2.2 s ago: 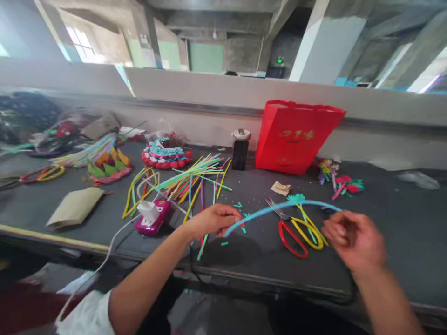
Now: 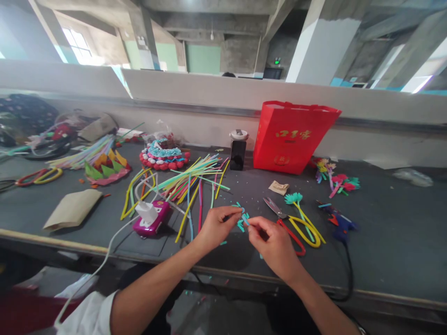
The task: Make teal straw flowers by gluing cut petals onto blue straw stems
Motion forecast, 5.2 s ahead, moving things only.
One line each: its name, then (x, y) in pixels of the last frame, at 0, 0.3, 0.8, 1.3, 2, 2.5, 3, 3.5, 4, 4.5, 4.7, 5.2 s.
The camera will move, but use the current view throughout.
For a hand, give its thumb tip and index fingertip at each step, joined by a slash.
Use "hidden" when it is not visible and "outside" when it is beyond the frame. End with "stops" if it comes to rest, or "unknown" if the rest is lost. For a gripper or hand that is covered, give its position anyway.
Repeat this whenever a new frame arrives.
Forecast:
long blue straw: (244, 222) (252, 226) (225, 240) (220, 247) (251, 242) (255, 254) (250, 260) (280, 309) (273, 302) (283, 296) (254, 264) (226, 260)
left hand: (243, 216)/(246, 214) (251, 230)/(251, 232) (249, 223)/(248, 228) (250, 228)/(250, 232) (253, 244)/(244, 259) (253, 258)/(249, 268) (251, 262)/(245, 273) (254, 268)/(248, 289) (243, 265)/(245, 279) (252, 268)/(253, 280) (251, 268)/(253, 276) (252, 249)/(250, 256)
right hand: (251, 228)/(246, 229) (263, 221)/(256, 221) (256, 226)/(246, 221) (253, 229)/(249, 230) (256, 242)/(254, 243) (260, 254)/(252, 250) (255, 260)/(249, 254) (254, 268)/(256, 279) (250, 260)/(252, 270) (255, 261)/(261, 271) (260, 261)/(258, 268) (262, 245)/(257, 246)

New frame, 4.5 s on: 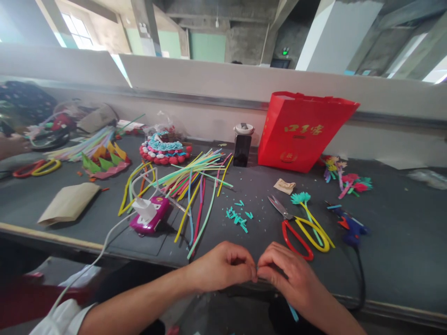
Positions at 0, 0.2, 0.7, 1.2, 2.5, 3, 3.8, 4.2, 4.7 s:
long blue straw: (291, 309) (258, 271) (228, 266) (231, 258) (264, 257) (253, 246) (244, 242) (257, 249) (246, 244)
left hand: (256, 275)/(256, 288) (255, 275)/(257, 283) (256, 255)/(254, 262) (256, 248)/(252, 253) (264, 262)/(262, 268) (248, 245)/(252, 252) (251, 242)/(251, 249) (245, 252)/(250, 259) (255, 246)/(256, 253)
right hand: (260, 267)/(265, 278) (264, 267)/(263, 275) (268, 250)/(262, 251) (269, 246)/(263, 245) (268, 247)/(265, 252) (258, 256)/(257, 266) (257, 250)/(256, 258) (265, 251)/(263, 258) (258, 242)/(259, 251)

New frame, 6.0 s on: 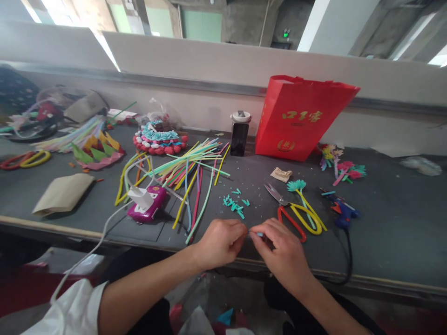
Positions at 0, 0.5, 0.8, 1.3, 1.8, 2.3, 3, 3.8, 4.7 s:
long blue straw: (250, 233) (246, 227) (243, 224) (242, 225) (247, 232) (242, 225) (244, 222) (239, 226) (244, 229)
left hand: (241, 237)/(242, 246) (246, 229)/(247, 235) (247, 227)/(245, 233) (235, 227)/(241, 233) (242, 234)/(246, 242) (242, 228)/(246, 233) (244, 224)/(244, 226) (237, 228)/(244, 231) (242, 233)/(244, 231)
right hand: (254, 232)/(251, 238) (249, 227)/(251, 234) (250, 227)/(252, 234) (245, 231)/(243, 238) (247, 225)/(250, 230) (246, 229)/(248, 237) (250, 218)/(248, 222) (244, 224)/(249, 233) (246, 222)/(253, 233)

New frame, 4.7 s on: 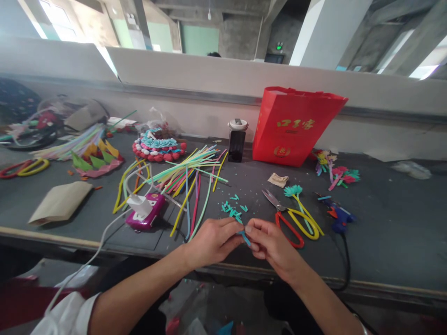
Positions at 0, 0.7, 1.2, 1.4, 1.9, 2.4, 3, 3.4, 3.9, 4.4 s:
long blue straw: (243, 235) (239, 231) (203, 262) (246, 226) (242, 232) (239, 230) (241, 234) (242, 230) (223, 230) (240, 230)
left hand: (241, 239)/(243, 237) (237, 231)/(235, 240) (237, 229)/(235, 233) (239, 235)/(249, 226) (242, 234)/(242, 239) (237, 238)/(246, 229) (239, 234)/(236, 239) (239, 227)/(237, 229) (240, 231)/(246, 231) (241, 234)/(241, 233)

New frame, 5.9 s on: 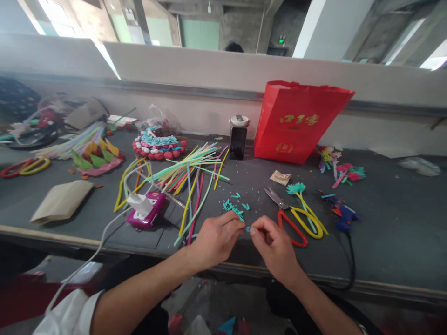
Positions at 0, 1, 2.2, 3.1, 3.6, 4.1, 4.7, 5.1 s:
long blue straw: (247, 229) (246, 227) (246, 227) (222, 268) (243, 223) (246, 227) (209, 259) (218, 261)
left hand: (242, 231)/(249, 233) (241, 233)/(244, 231) (245, 232)/(243, 242) (251, 236)/(243, 245) (242, 226)/(239, 236) (245, 232)/(244, 246) (243, 228)/(239, 240) (246, 233)/(241, 243)
right hand: (252, 229)/(255, 239) (250, 226)/(256, 236) (250, 231)/(249, 235) (252, 237)/(254, 244) (251, 223)/(249, 224) (252, 228)/(248, 237) stops

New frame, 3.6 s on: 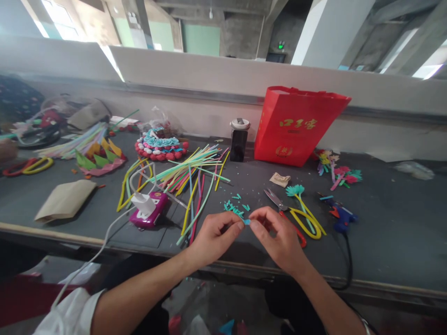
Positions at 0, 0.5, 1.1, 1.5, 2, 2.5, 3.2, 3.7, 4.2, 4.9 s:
long blue straw: (245, 222) (248, 226) (212, 257) (221, 258) (212, 246) (214, 246) (213, 246) (213, 245) (215, 242) (209, 225)
short light-blue stick: (326, 197) (326, 197) (326, 197) (326, 197) (326, 197) (326, 197) (326, 197) (325, 195) (323, 195) (269, 209)
left hand: (244, 225)/(241, 235) (247, 230)/(246, 245) (245, 227)/(241, 238) (248, 231)/(243, 241) (231, 216)/(231, 224) (235, 217)/(234, 225) (234, 217)/(232, 225) (240, 218)/(237, 226) (239, 213)/(237, 221) (230, 204)/(226, 205)
right hand: (252, 222)/(251, 223) (253, 227)/(250, 236) (248, 228)/(249, 236) (249, 229)/(249, 238) (352, 204)/(350, 209) (346, 219)/(345, 227) (354, 217)/(354, 221) (327, 199)/(321, 192) (324, 199)/(319, 196) (273, 209)/(269, 206)

